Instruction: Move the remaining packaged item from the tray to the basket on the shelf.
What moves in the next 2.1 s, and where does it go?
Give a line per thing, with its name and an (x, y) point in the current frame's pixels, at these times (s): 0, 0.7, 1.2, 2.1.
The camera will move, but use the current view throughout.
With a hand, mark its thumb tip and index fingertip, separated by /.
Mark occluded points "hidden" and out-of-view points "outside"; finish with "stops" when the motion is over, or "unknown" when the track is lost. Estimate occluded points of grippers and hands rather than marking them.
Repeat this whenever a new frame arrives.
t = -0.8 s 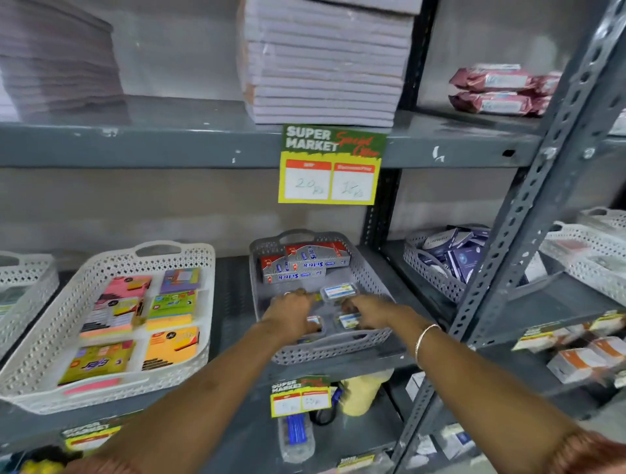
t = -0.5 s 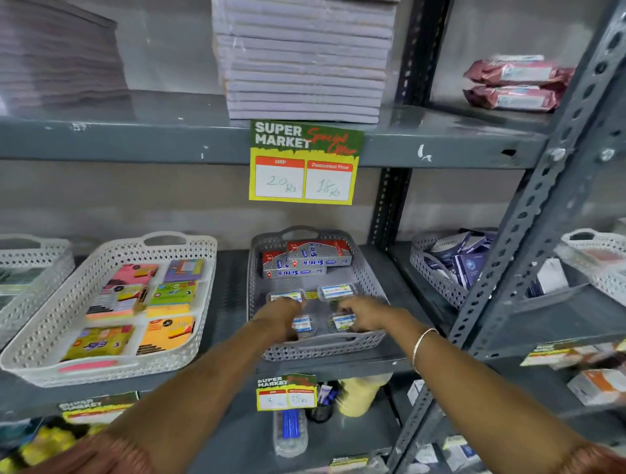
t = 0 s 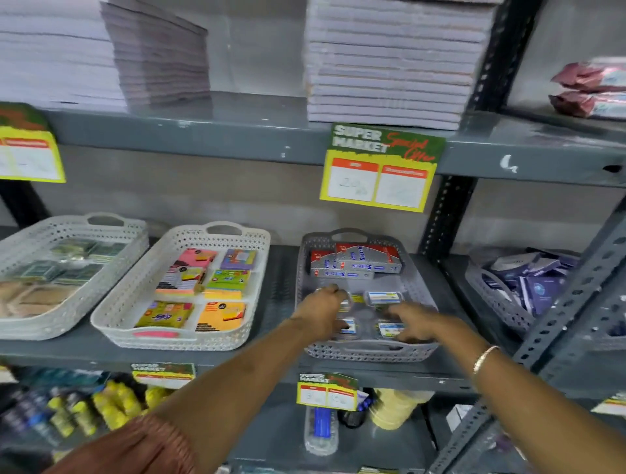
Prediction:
small clear box with blue-white label: (391, 329) (354, 325) (354, 325) hidden
left hand: (341, 318)/(343, 291) (157, 328)/(175, 304) (158, 329)/(176, 298) outside/(13, 276)
right hand: (390, 335)/(384, 312) (220, 329)/(226, 304) (208, 331)/(220, 300) (50, 316)/(58, 284)

